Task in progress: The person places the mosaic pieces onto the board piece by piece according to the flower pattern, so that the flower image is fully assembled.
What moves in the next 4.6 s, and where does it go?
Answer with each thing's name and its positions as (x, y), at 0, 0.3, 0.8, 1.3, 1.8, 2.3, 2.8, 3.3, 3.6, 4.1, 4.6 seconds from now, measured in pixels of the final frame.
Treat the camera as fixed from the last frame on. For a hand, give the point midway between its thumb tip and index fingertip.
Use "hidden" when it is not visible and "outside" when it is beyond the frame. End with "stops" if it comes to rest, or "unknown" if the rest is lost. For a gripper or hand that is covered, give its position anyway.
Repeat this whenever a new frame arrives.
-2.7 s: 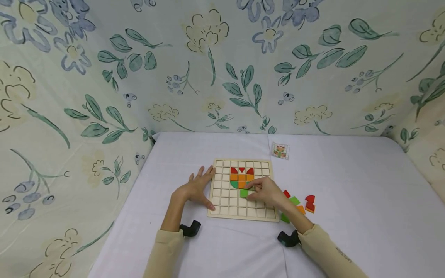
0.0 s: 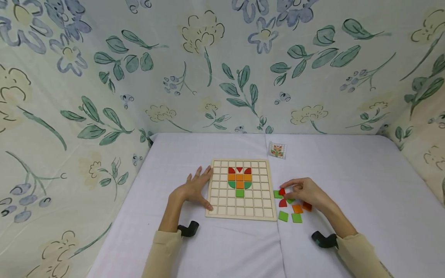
red quarter-circle tile: (282, 192) (281, 189) (281, 186) (280, 185) (275, 182) (255, 190) (250, 194) stops
right hand: (286, 192) (286, 190) (287, 187) (287, 185) (281, 183) (261, 191) (256, 195) (254, 195) (254, 195) (256, 194) (277, 190)

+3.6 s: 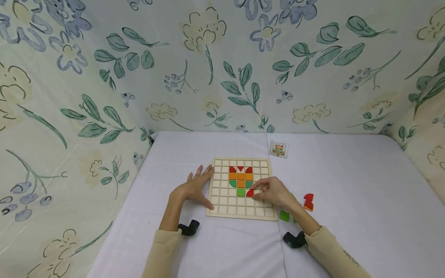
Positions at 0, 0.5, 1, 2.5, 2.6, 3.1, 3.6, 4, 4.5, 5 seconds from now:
green square tile: (291, 199) (291, 199) (291, 199) (291, 196) (289, 195) (288, 193) (276, 190) (260, 193) stops
right hand: (255, 195) (257, 194) (278, 189) (296, 196) (296, 195) (295, 195) (282, 192) (266, 195) stops

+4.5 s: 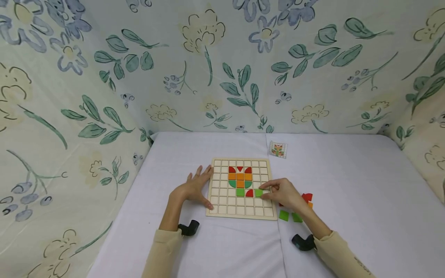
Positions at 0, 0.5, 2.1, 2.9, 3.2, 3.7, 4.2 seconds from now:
red quarter-circle tile: (282, 205) hidden (283, 202) (285, 201) (286, 199) (286, 198) (288, 196)
right hand: (264, 194) (263, 194) (290, 203) (290, 202) (291, 201) (290, 199) (291, 197)

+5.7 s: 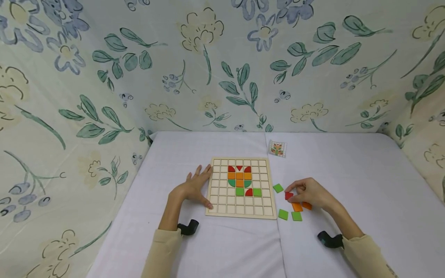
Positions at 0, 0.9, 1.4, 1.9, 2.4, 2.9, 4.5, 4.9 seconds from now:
red quarter-circle tile: (289, 195) (258, 200) stops
orange square tile: (298, 207) (298, 207) (298, 207) (298, 207) (298, 207) (297, 206) (295, 197) (294, 196)
right hand: (291, 197) (260, 203) (262, 202) (263, 200) (287, 198) (298, 207) (301, 198) (299, 199)

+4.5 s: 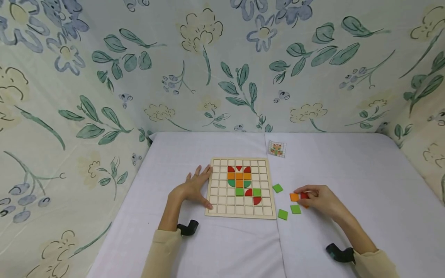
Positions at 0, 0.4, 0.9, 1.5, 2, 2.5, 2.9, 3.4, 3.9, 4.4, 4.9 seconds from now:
orange square tile: (294, 197) (293, 196) (292, 196) (285, 192) (261, 197) (252, 200) stops
right hand: (300, 198) (299, 199) (298, 198) (291, 194) (266, 199) (257, 202) (256, 202) (255, 202) (255, 202) (280, 204) (297, 209)

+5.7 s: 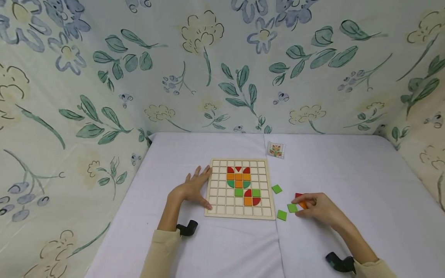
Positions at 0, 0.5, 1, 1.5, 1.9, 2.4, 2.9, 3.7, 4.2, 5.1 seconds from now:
green square tile: (292, 208) (292, 207) (273, 199) (243, 202) (240, 201) stops
right hand: (299, 211) (298, 209) (278, 201) (249, 204) (245, 203) (245, 203) (246, 201) (287, 212) (288, 215) (288, 210)

